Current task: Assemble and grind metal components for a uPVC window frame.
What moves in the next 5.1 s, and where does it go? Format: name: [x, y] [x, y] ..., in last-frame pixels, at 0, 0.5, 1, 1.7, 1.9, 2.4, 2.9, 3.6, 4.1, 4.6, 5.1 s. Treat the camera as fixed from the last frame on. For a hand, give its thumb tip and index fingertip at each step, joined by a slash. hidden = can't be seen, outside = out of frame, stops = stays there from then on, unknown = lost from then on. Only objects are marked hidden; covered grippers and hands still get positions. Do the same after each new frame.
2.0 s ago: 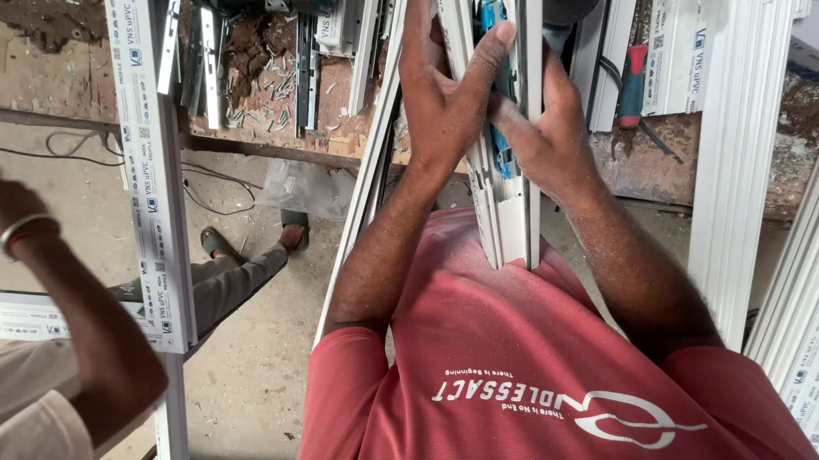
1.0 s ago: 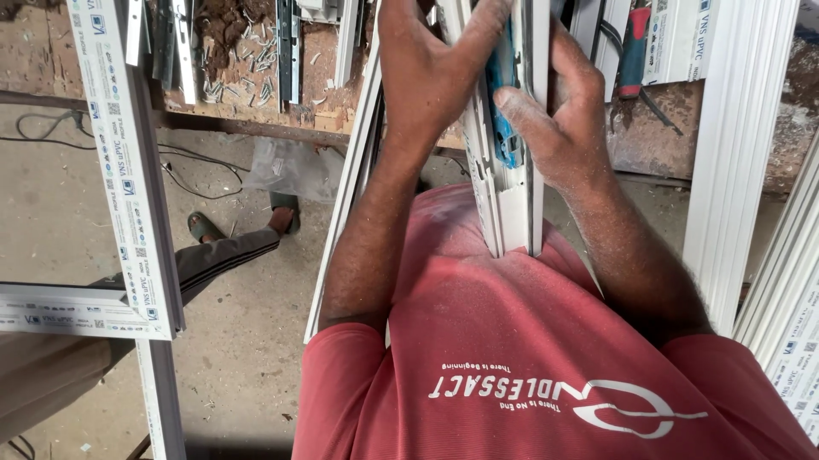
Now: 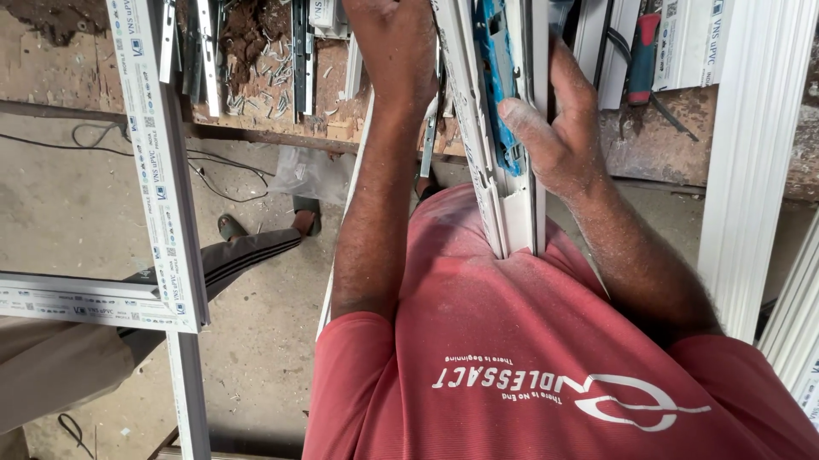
white uPVC profile with lock cutout: [499, 121] [505, 124] [497, 129] [524, 136] [522, 136] [496, 129] [504, 103] [306, 89] [327, 61] [405, 68] [494, 70]
blue mortise lock body: [502, 83] [506, 86] [496, 91] [523, 100] [519, 102] [493, 96] [504, 72] [315, 86] [344, 87] [413, 79] [499, 62]
file with teal and red handle: [642, 60] [642, 60] [642, 60] [642, 60] [642, 60] [642, 60] [642, 60] [642, 60] [642, 60] [642, 60] [657, 78]
hand tool with blue and red handle: hidden hidden hidden hidden hidden hidden hidden outside outside outside [799, 45]
left hand: outside outside/[451, 11] outside/[432, 28] [540, 133]/[482, 35] [539, 132]/[475, 43] [529, 145]/[466, 69] [524, 140]/[451, 47] [309, 116]/[318, 94] [333, 104]/[362, 86] [414, 98]/[410, 72] [508, 76]/[474, 52]
right hand: [507, 108]/[511, 42] [500, 101]/[509, 58] [518, 156]/[517, 79] [531, 181]/[534, 129] [532, 171]/[530, 140] [520, 172]/[512, 137] [526, 148]/[537, 96] [476, 11]/outside unknown

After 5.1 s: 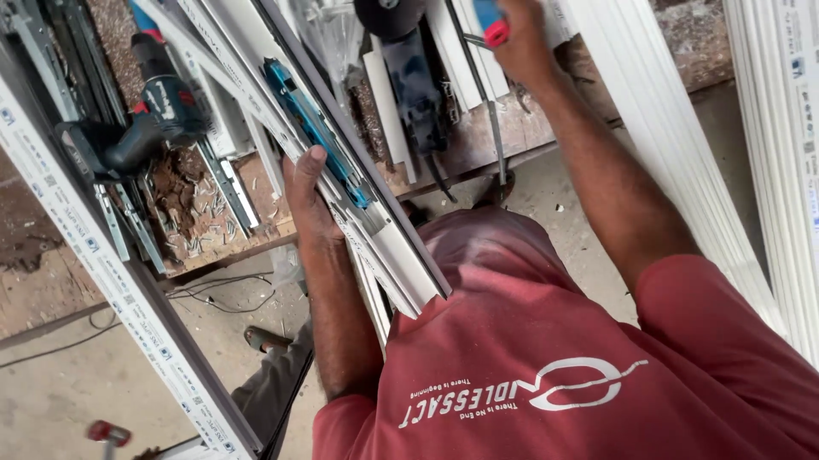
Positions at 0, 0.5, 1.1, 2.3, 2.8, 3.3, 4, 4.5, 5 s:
white uPVC profile with lock cutout: [317, 141] [362, 117] [494, 96] [510, 99] [550, 90] [533, 84] [497, 96] [498, 95] [470, 83]
blue mortise lock body: [317, 133] [376, 110] [524, 60] [539, 68] [589, 68] [563, 68] [458, 51] [466, 39] [427, 37]
file with teal and red handle: [487, 47] [513, 38] [817, 37] [652, 38] hidden hidden hidden hidden hidden
hand tool with blue and red handle: [490, 19] [550, 2] stops
left hand: [317, 150]/[303, 129] [378, 135]/[332, 120] [501, 103]/[470, 74] [484, 54]/[493, 29] [507, 41]/[520, 19] [467, 30]/[486, 16] [344, 9]/[348, 5] outside outside/[382, 3]
right hand: [494, 28]/outside [532, 64]/[534, 33] outside outside unknown

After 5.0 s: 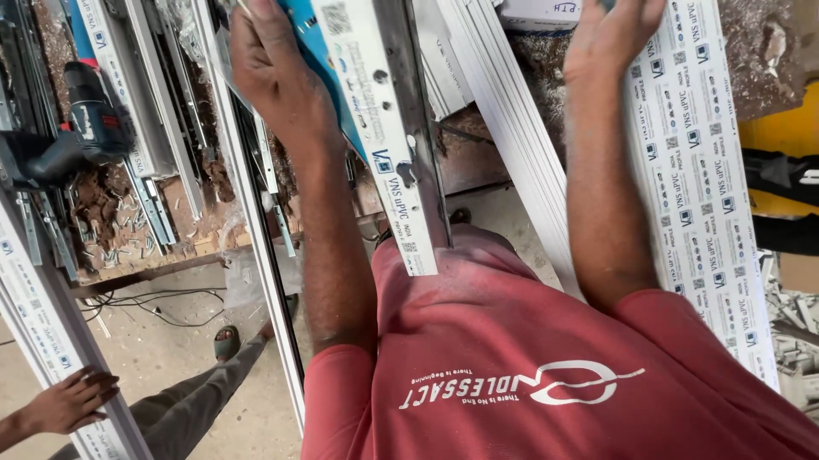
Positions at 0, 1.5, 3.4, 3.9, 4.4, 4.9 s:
white uPVC profile with lock cutout: [384, 115] [404, 130] hidden hidden [463, 136] [474, 143]
blue mortise lock body: [326, 70] [331, 112] [213, 65] [178, 117] stops
left hand: [268, 20]/[305, 39] [250, 55]/[286, 96] [173, 113]/[206, 99] [424, 195]/[419, 144] [473, 224]/[446, 150] [480, 246]/[448, 153]

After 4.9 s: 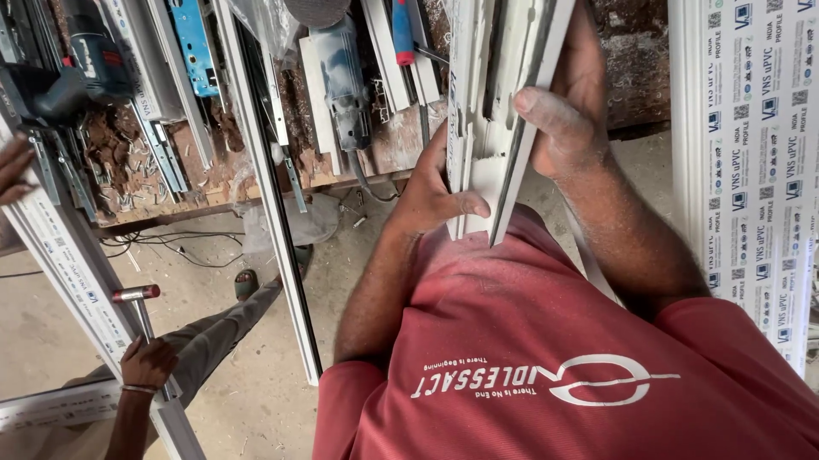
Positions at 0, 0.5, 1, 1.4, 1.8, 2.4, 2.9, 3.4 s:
white uPVC profile with lock cutout: [499, 96] [523, 90] [474, 110] [415, 131] [232, 147] [273, 110] [334, 91] [319, 107]
dusty blue angle grinder: [338, 64] [338, 64] [338, 64] [338, 64] [338, 64] [354, 44] [470, 127] [555, 131]
left hand: [494, 217]/[468, 107] [480, 191]/[479, 122] [448, 167]/[453, 102] [351, 122]/[347, 73] [217, 148]/[174, 124] [223, 75]/[207, 53] [304, 49]/[271, 31] [468, 234]/[456, 165]
right hand: [523, 100]/outside [527, 147]/[557, 24] [492, 101]/[488, 4] [397, 111]/[388, 34] [321, 104]/[325, 74] [309, 50]/outside [399, 153]/[397, 117] [480, 155]/[516, 114]

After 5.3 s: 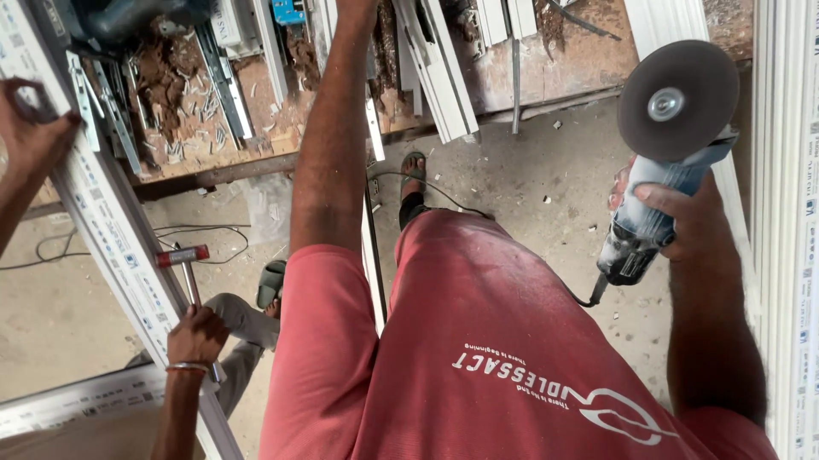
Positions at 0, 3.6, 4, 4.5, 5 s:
white uPVC profile with lock cutout: [433, 57] hidden [469, 51] [467, 50] [470, 44]
dusty blue angle grinder: [659, 172] [578, 75] [553, 58] [541, 40] [540, 45]
right hand: [643, 197]/[644, 167] [569, 136]/[569, 98] [533, 131]/[537, 97] [516, 116]/[521, 101] [514, 112]/[520, 99]

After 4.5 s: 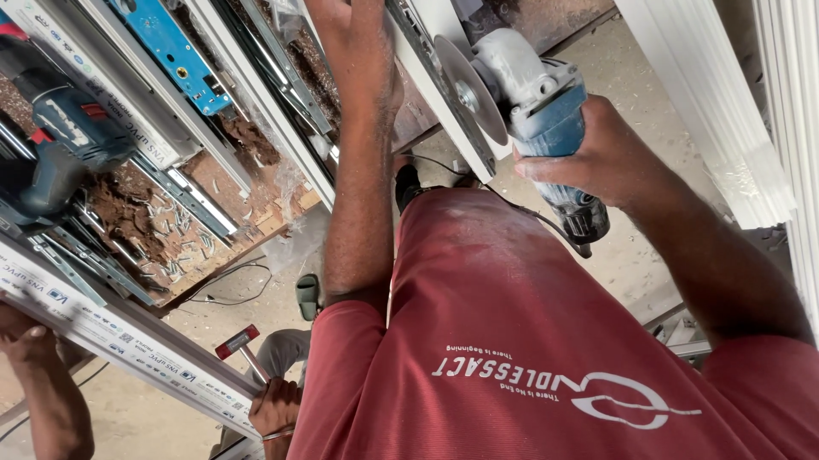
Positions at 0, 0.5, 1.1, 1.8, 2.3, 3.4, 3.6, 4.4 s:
white uPVC profile with lock cutout: [435, 70] [439, 68] [438, 62] [438, 61] [435, 64] [443, 55] [444, 54] [436, 59]
dusty blue angle grinder: [544, 128] [538, 128] [533, 124] [532, 123] [553, 129] [537, 136] [535, 138] [558, 140]
left hand: outside outside outside outside outside outside outside [361, 9]/outside
right hand: [522, 174]/[524, 151] [518, 165]/[520, 143] [511, 165]/[522, 136] [509, 168]/[520, 139] [529, 179]/[533, 158] [517, 180]/[525, 150] [518, 180]/[526, 150] [535, 188]/[540, 161]

